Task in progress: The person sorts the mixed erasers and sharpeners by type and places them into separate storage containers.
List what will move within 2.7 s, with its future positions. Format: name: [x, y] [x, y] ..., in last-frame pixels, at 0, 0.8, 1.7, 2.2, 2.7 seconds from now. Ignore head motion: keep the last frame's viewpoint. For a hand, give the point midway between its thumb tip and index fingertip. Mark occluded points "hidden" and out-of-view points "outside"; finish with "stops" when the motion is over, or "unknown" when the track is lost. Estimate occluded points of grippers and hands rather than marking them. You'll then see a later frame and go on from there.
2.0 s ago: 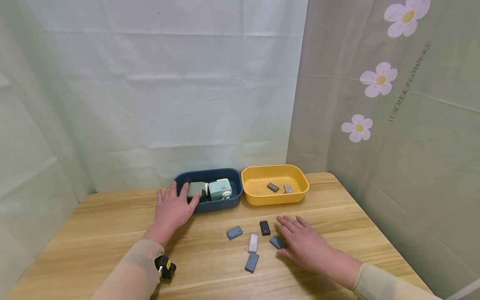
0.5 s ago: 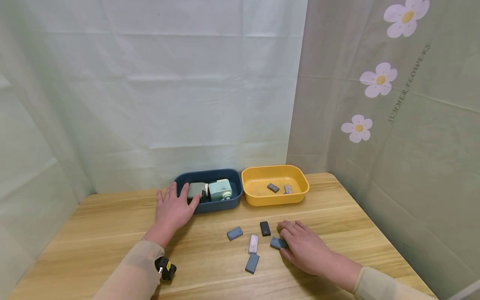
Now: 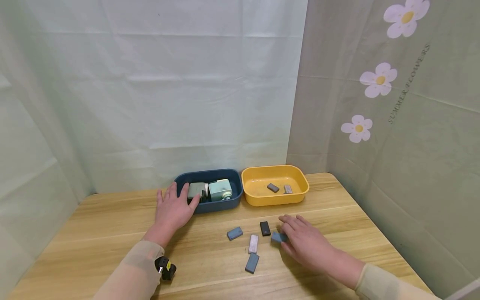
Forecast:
blue-gray eraser: [279, 238] [281, 222] [282, 201] [282, 190] [283, 183]
right hand: [274, 240] [276, 225] [277, 204] [278, 194] [280, 187]

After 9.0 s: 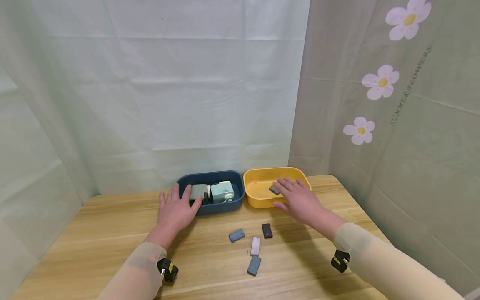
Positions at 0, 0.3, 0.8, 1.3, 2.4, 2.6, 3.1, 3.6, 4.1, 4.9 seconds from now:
right hand: [266, 194] [265, 199] [264, 208] [262, 219] [258, 227] stops

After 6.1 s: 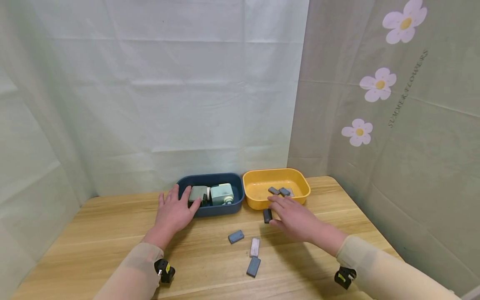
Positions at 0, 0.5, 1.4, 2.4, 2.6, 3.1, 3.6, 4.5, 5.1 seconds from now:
black eraser: [268, 216] [269, 207] [271, 192] [271, 184] [270, 184] [270, 184] [270, 183] [269, 195] [269, 195]
right hand: [262, 217] [263, 209] [264, 194] [265, 186] [265, 186] [265, 187] [264, 186] [259, 184] [257, 188]

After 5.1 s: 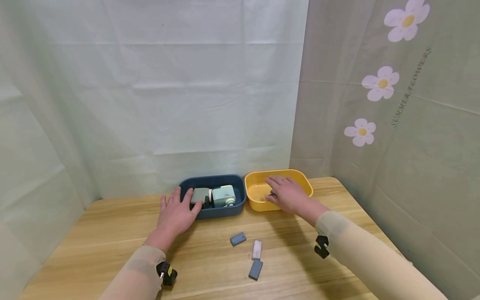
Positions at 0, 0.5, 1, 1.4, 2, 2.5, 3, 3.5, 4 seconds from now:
right hand: [259, 189] [254, 194] [250, 200] [247, 205] [239, 215] [233, 224] [232, 230] [231, 233] [231, 236]

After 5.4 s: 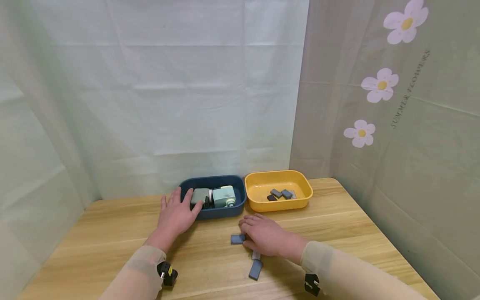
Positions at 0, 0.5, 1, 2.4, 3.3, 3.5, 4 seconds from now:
blue eraser: [239, 239] [237, 238] [238, 234] [256, 207] [263, 192] [264, 190] [265, 185]
right hand: [236, 241] [233, 237] [235, 234] [253, 211] [262, 196] [262, 193] [263, 188]

